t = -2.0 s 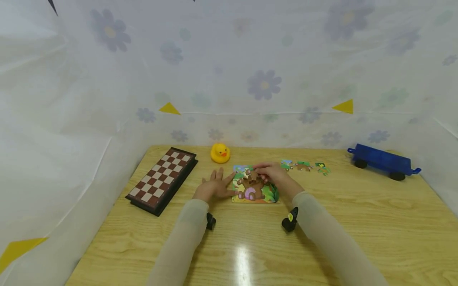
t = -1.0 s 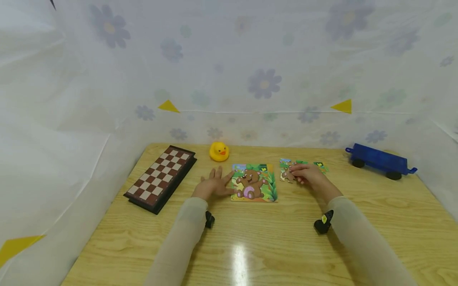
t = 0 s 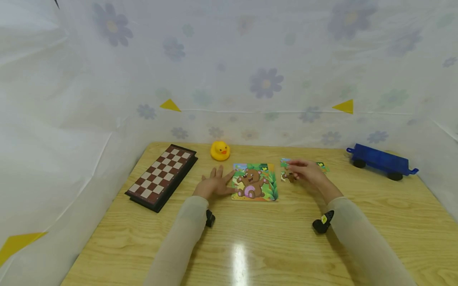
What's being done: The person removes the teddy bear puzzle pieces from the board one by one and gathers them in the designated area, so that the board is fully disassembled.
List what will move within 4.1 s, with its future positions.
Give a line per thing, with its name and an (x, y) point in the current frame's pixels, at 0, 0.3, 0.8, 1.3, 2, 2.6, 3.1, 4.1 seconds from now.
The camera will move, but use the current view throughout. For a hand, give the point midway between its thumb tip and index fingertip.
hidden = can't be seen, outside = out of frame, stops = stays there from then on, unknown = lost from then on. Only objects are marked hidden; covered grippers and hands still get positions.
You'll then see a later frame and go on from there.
puzzle piece with brown bear face and chest: (253, 180) (253, 180) (253, 180) (253, 180) (252, 180) (252, 179) (250, 178) (269, 174)
right hand: (289, 164) (281, 164) (268, 168) (259, 171) (256, 170) (256, 170) (256, 171) (275, 166)

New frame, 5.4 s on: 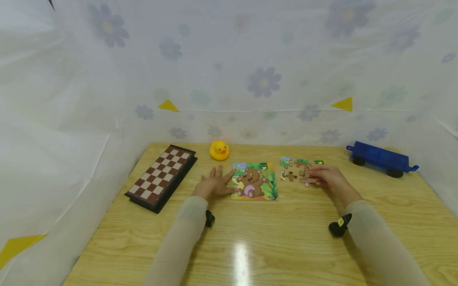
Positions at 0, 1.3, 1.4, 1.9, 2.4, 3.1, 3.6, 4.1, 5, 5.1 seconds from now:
right hand: (310, 171) (306, 164) (303, 163) (290, 166) (280, 170) (271, 177) (272, 174) (270, 172) stops

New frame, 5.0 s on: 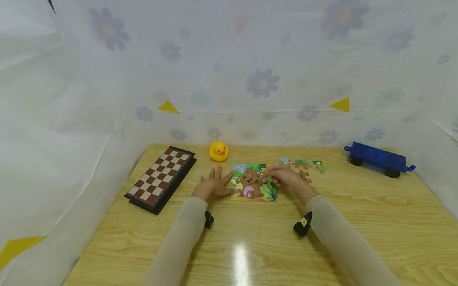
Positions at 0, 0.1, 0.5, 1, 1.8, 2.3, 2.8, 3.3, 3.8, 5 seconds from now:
puzzle piece with bear paw and green leaves: (265, 179) (265, 179) (265, 178) (266, 177) (287, 173) (309, 173) (323, 176) stops
right hand: (267, 172) (267, 173) (267, 177) (269, 177) (294, 168) (316, 168) (329, 171) (328, 175) (329, 176) (324, 167)

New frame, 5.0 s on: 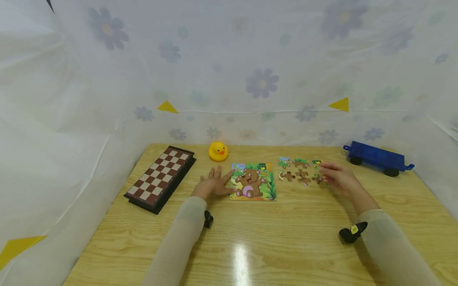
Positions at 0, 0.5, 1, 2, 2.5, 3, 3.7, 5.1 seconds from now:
right hand: (323, 167) (307, 167) (283, 171) (255, 178) (251, 180) (249, 185) (247, 186) (248, 182)

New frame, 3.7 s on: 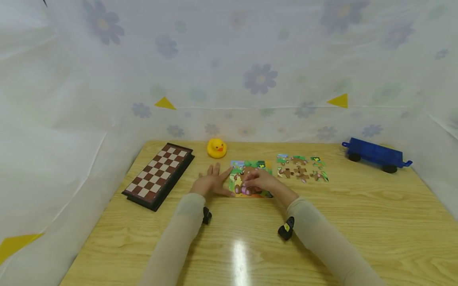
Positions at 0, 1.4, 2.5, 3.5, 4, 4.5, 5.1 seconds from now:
corner puzzle piece with bear foot and yellow patch: (238, 185) (239, 182) (286, 170) (336, 172) stops
right hand: (246, 183) (247, 179) (291, 165) (342, 167) stops

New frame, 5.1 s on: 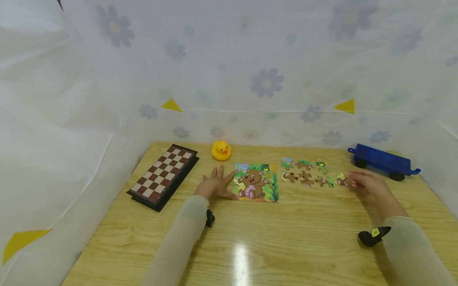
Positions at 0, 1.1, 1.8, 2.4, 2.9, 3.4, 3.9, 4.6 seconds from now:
right hand: (351, 173) (308, 171) (281, 178) (265, 179) (261, 182) stops

